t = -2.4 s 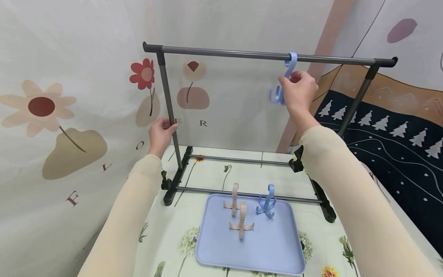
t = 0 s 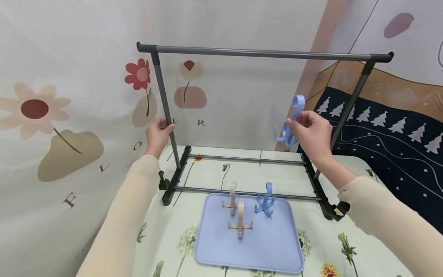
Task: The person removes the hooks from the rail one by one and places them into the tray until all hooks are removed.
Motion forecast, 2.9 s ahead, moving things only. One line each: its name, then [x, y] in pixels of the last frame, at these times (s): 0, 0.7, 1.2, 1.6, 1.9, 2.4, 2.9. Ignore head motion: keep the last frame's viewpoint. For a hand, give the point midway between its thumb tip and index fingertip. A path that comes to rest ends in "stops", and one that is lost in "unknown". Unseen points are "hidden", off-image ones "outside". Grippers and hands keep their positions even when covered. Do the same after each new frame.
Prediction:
light blue four-prong hook: [291, 125] [293, 158] [292, 187] [287, 211] [282, 219] [270, 224] [269, 225]
right hand: [286, 119] [288, 155] [288, 185] [281, 209] [275, 216] [263, 220] [262, 222]

